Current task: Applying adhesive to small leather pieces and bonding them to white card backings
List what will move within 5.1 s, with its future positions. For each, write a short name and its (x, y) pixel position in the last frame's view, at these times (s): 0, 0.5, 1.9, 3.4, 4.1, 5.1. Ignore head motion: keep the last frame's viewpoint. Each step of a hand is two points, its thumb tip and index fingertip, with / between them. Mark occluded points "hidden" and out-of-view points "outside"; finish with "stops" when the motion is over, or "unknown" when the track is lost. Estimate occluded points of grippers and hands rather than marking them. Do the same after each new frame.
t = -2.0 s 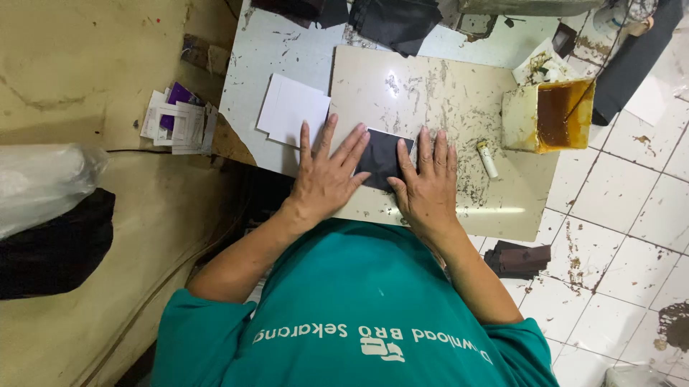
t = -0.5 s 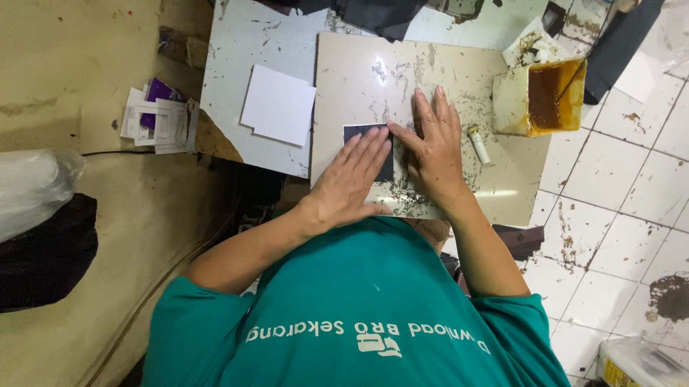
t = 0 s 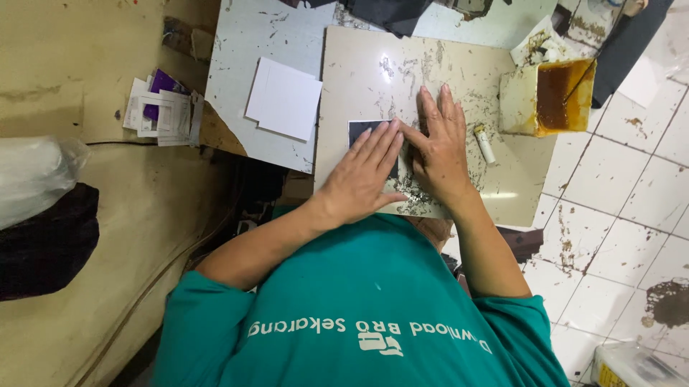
black leather square on white card: (372, 147) (372, 147) (372, 147) (376, 143) (266, 25) (266, 25)
white square card: (285, 99) (285, 99) (285, 99) (285, 99) (285, 99) (323, 135)
left hand: (410, 200)/(403, 137) (373, 198)/(345, 131) (343, 153)/(327, 117) (352, 131)/(349, 138) (302, 92)/(224, 59) (311, 116)/(299, 98)
right hand: (414, 143)/(393, 125) (388, 151)/(393, 122) (417, 144)/(412, 126) (470, 155)/(442, 151) (449, 163)/(432, 162) (481, 156)/(508, 150)

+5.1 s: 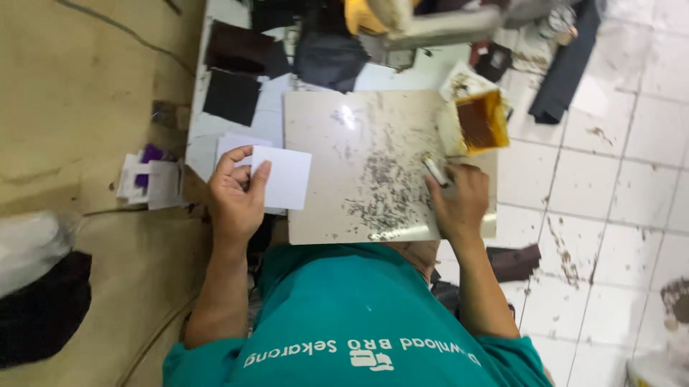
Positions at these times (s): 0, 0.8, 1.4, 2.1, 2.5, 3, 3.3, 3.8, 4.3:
white square card: (281, 177) (349, 182) (347, 174) (347, 175) (345, 168) (384, 205) (384, 206) (318, 155) (315, 151)
white glue applicator stick: (435, 171) (494, 119) (500, 129) (377, 142) (380, 134) (395, 133) (399, 138) (415, 132) (414, 134)
left hand: (267, 163)/(256, 150) (340, 173)/(335, 156) (339, 164)/(335, 148) (343, 174)/(335, 148) (341, 166)/(330, 142) (357, 188)/(359, 174) (373, 219)/(363, 189) (309, 163)/(289, 133) (395, 268)/(418, 238)
right hand: (427, 178)/(447, 170) (494, 118)/(501, 106) (504, 127)/(506, 115) (374, 138)/(372, 131) (378, 129)/(377, 121) (396, 126)/(395, 119) (401, 131)/(402, 123) (421, 126)/(420, 119) (419, 127)/(419, 120)

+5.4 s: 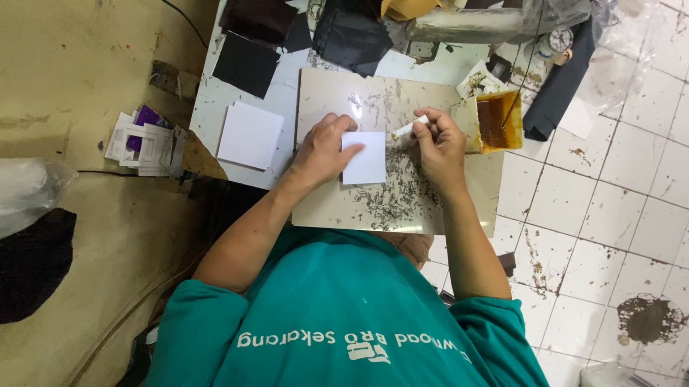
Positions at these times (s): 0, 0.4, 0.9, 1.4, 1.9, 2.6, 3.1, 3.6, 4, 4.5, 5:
white square card: (363, 157) (364, 157) (364, 156) (354, 147) (348, 155) stops
white glue applicator stick: (409, 128) (394, 126) (394, 144) (423, 144) (375, 124) (388, 158) (384, 126) (373, 138) (402, 153) (381, 133) (380, 172)
left hand: (358, 149)/(354, 132) (360, 155)/(357, 130) (361, 156)/(357, 131) (350, 148)/(328, 118) (347, 157)/(338, 131) (349, 154)/(339, 134) (346, 153)/(329, 122) (345, 152)/(331, 125) (343, 144)/(324, 129) (345, 158)/(325, 124) (344, 157)/(328, 126)
right hand: (416, 121)/(416, 112) (397, 120)/(397, 112) (396, 140)/(395, 134) (430, 141)/(431, 131) (379, 118)/(379, 110) (390, 157)/(390, 146) (388, 122)/(389, 113) (376, 137)/(374, 128) (407, 151)/(405, 144) (383, 131)/(384, 123) (381, 173)/(379, 163)

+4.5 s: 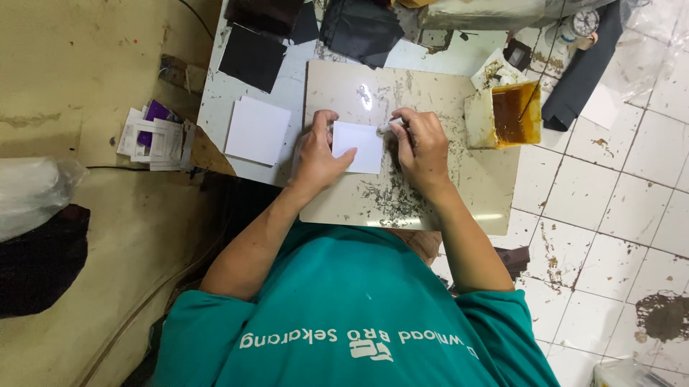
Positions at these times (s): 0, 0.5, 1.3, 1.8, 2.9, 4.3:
white square card: (356, 147) (358, 147) (373, 170) stops
black leather square: hidden hidden hidden hidden (277, 27) (375, 169)
white glue applicator stick: (391, 126) (390, 167) (465, 158) (455, 160) (456, 161) (454, 152)
left hand: (354, 151)/(333, 116) (352, 150)/(335, 118) (372, 164)/(376, 145) (360, 104)/(362, 90) (300, 33)/(297, 27) (357, 165)/(350, 173)
right hand: (393, 124)/(394, 115) (390, 168)/(389, 157) (465, 174)/(461, 166) (449, 173)/(458, 160) (451, 176)/(457, 166) (390, 164)/(401, 182)

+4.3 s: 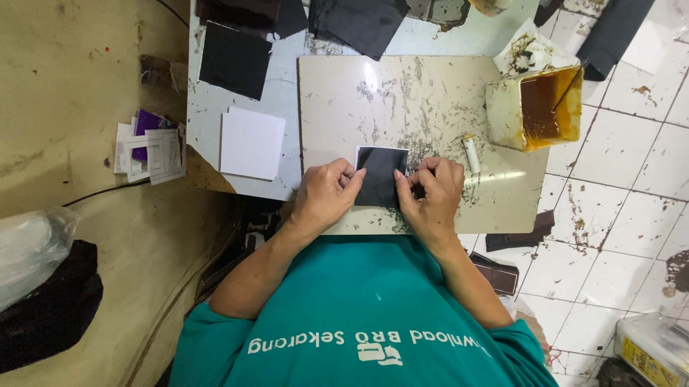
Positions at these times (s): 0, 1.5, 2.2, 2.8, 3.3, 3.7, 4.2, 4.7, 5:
left hand: (361, 174)/(354, 183) (357, 175)/(344, 173) (362, 183)/(362, 154) (402, 251)/(401, 180) (397, 209)/(413, 181) (391, 214)/(367, 148) (276, 181)/(280, 155) (261, 183)/(254, 157) (307, 189)/(295, 157)
right hand: (398, 172)/(411, 191) (397, 171)/(412, 173) (421, 170)/(421, 149) (424, 170)/(404, 154) (410, 161)/(405, 148) (401, 168)/(405, 152) (341, 167)/(366, 114) (332, 208)/(352, 130) (348, 177)/(358, 106)

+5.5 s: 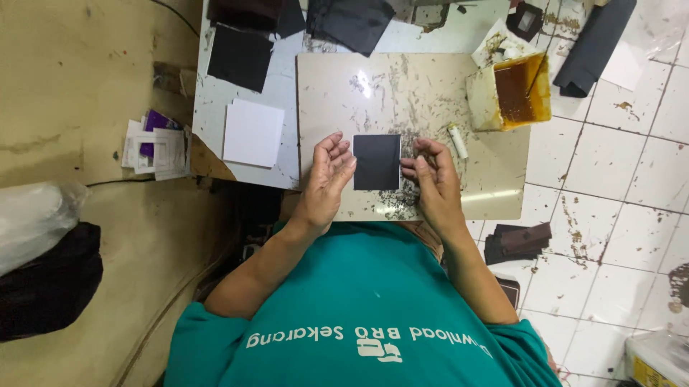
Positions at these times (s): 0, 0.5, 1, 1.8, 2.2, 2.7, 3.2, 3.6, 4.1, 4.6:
black leather square: (377, 162) (388, 175) (383, 174) (252, 66) stops
white square card: (253, 133) (253, 133) (253, 133) (253, 133) (253, 133) (253, 130) (260, 132) (319, 151) (360, 156) (361, 149)
white glue applicator stick: (458, 142) (458, 142) (458, 142) (458, 142) (458, 142) (458, 142) (462, 151) (561, 103) (535, 101) (466, 167)
left hand: (351, 160)/(338, 134) (384, 172)/(384, 163) (372, 169)/(369, 162) (251, 149)/(238, 142) (314, 170)/(313, 175) (273, 156)/(246, 140) (253, 144)/(216, 127) (310, 156)/(277, 106) (356, 157)/(351, 126) (358, 151)/(346, 119)
right hand: (423, 159)/(421, 141) (419, 169)/(434, 148) (448, 156)/(431, 162) (428, 174)/(421, 175) (422, 175)/(417, 176) (441, 176)/(451, 171) (453, 160)/(466, 160) (567, 105)/(578, 92) (542, 100)/(550, 89) (461, 167)/(459, 147)

